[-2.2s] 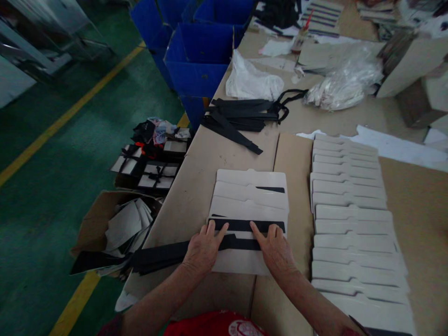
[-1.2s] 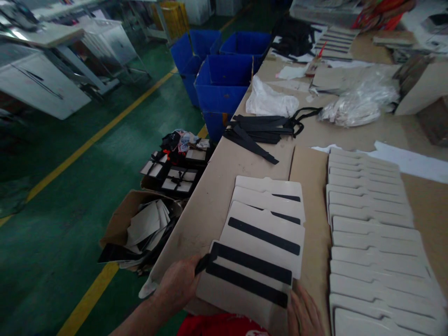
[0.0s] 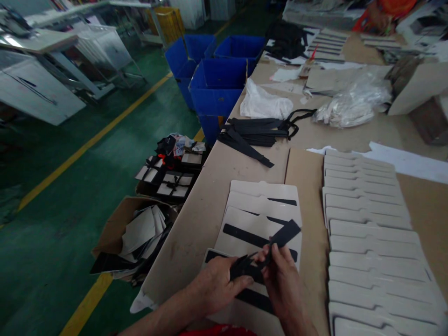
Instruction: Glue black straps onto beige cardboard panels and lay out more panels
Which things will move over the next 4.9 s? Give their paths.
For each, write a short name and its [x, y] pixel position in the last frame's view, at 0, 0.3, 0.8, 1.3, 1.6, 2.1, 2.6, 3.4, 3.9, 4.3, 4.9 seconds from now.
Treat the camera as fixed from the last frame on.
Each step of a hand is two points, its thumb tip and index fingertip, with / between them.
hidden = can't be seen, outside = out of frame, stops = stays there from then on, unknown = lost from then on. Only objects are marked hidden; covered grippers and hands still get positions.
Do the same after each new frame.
bundle of black straps: [227, 273] [185, 240] [200, 238] [200, 237] [201, 237] [200, 236] [200, 235] [204, 233] [203, 239] [210, 255] [232, 257]
black strap: [277, 241] [261, 226] [251, 223] [255, 222] [262, 224] [265, 225] [262, 224] [261, 222] [260, 228] stops
left hand: [249, 278]/[247, 279] [221, 235]/[227, 236] [226, 230]/[232, 226] [225, 233]/[231, 229] [223, 232]/[230, 229] [222, 230]/[230, 226] [222, 230]/[229, 225] [228, 227]/[243, 216] [223, 233]/[235, 220] [237, 234]/[235, 244] [259, 235]/[256, 243]
right hand: [275, 244]/[272, 244] [266, 224]/[267, 229] [248, 215]/[246, 220] [247, 214]/[246, 219] [264, 227]/[261, 217] [296, 237]/[300, 237] [295, 234]/[300, 232] [283, 238]/[266, 223] [298, 254]/[296, 241] [282, 239]/[274, 232] [265, 226]/[260, 225]

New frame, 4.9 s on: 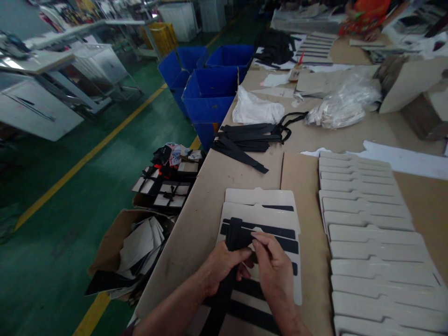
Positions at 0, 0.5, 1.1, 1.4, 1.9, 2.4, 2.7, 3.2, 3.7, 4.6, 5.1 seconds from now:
bundle of black straps: [226, 275] [222, 264] [196, 233] [196, 235] [195, 235] [197, 234] [197, 234] [195, 232] [196, 232] [201, 233] [201, 232]
black strap: [242, 245] [279, 232] [245, 212] [247, 213] [249, 213] [261, 212] stops
left hand: [253, 249]/[251, 257] [246, 269]/[242, 268] [220, 224]/[225, 225] [219, 226]/[227, 211] [219, 227]/[228, 211] [219, 226]/[228, 211] [218, 226]/[228, 212] [216, 226]/[226, 212] [215, 227]/[227, 212] [230, 222]/[245, 210] [223, 219]/[225, 212]
right hand: [260, 239]/[254, 237] [280, 217]/[278, 217] [238, 207]/[237, 210] [239, 207]/[237, 209] [237, 206]/[236, 209] [289, 217]/[289, 216] [289, 213]/[290, 211] [294, 222]/[296, 219] [293, 215]/[295, 213] [278, 222]/[258, 210] [298, 232]/[291, 222]

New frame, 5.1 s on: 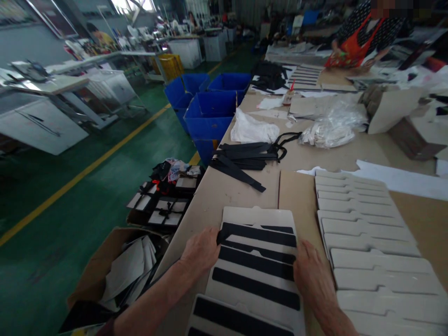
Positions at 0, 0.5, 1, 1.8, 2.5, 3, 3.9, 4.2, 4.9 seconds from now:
bundle of black straps: [196, 257] [224, 281] [226, 278] [199, 239] [199, 239] [198, 238] [202, 237] [206, 235] [195, 237]
black strap: hidden hidden [256, 245] [243, 213] [246, 214] [259, 216] [255, 212] [257, 213] [259, 213]
left hand: [220, 243]/[222, 234] [254, 268]/[250, 270] [255, 256]/[256, 262] [226, 228]/[230, 222] [224, 233]/[231, 223] [224, 232]/[230, 222] [224, 227]/[234, 212] [234, 224]/[245, 211] [215, 231]/[219, 227]
right hand: [299, 257]/[291, 245] [247, 252]/[245, 237] [260, 244]/[257, 246] [238, 208]/[237, 211] [237, 209]/[236, 210] [289, 217]/[289, 216] [286, 216]/[280, 214] [273, 221]/[256, 211] [323, 249]/[317, 234]

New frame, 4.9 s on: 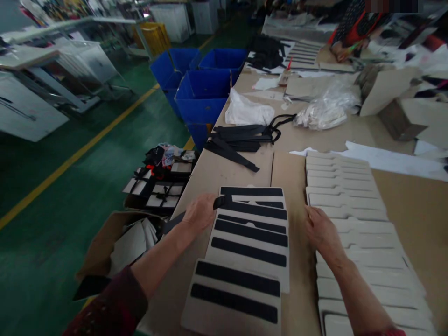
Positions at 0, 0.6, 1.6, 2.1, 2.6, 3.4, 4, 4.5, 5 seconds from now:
bundle of black straps: [193, 213] [187, 286] [103, 325] outside [95, 308] [195, 270] [197, 257] [205, 226] [192, 232]
black strap: [251, 232] [251, 232] [251, 232] [251, 232] [251, 232] [251, 232] [251, 232] [254, 210] [260, 202]
beige panel with black back: [234, 299] [231, 309] [149, 312] outside [167, 327] [254, 253] [243, 287] stops
beige panel with black back: [249, 252] [249, 252] [249, 252] [249, 252] [249, 252] [249, 252] [249, 252] [251, 228] [257, 223]
left hand: [210, 207]/[215, 204] [191, 289]/[193, 276] outside/[133, 317] outside/[85, 330] [122, 319]/[132, 297] [220, 241]/[216, 231] [201, 257]/[200, 250] [215, 224]/[214, 218] [211, 219]/[207, 220]
right hand: [307, 218]/[303, 207] [277, 316]/[280, 304] outside [187, 276]/[190, 262] [236, 288]/[235, 268] [287, 249]/[292, 243] [285, 270]/[294, 261] [283, 228]/[288, 227] [293, 239]/[297, 232]

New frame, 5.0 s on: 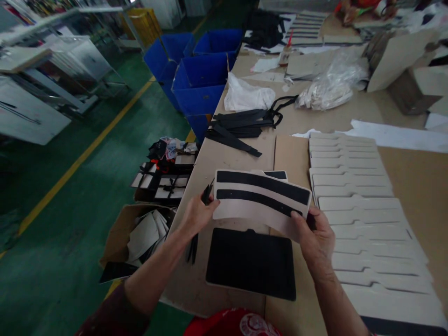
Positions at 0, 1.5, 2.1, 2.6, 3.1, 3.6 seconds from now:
bundle of black straps: [199, 215] [209, 211] [211, 204] [210, 218] [175, 284] [182, 260]
black strap: [262, 183] [249, 240] [249, 240] [249, 240] [249, 240] hidden
black strap: [275, 175] [254, 175] [256, 173] [243, 157] hidden hidden
beige panel with black back: [260, 203] [252, 264] [252, 264] [252, 264] [252, 264] hidden
beige panel with black back: [266, 175] [254, 190] [256, 191] [235, 193] [211, 206] [246, 271]
left hand: [216, 202]/[212, 203] [222, 194]/[220, 193] [230, 200]/[223, 192] [211, 215]/[215, 199] [195, 225]/[193, 231] [185, 268]/[188, 263]
right hand: [296, 215]/[300, 208] [285, 189]/[290, 185] [276, 187]/[275, 182] [249, 212]/[247, 194] [260, 255]/[253, 236] [282, 277]/[278, 265]

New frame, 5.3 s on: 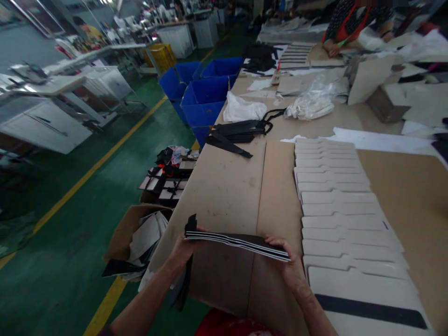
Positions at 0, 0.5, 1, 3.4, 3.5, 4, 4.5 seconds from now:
bundle of black straps: [186, 261] hidden hidden outside outside outside outside
beige panel with black back: [238, 243] [226, 239] [352, 275] outside outside outside outside
right hand: [270, 251]/[270, 245] [264, 254]/[262, 247] outside outside outside outside outside

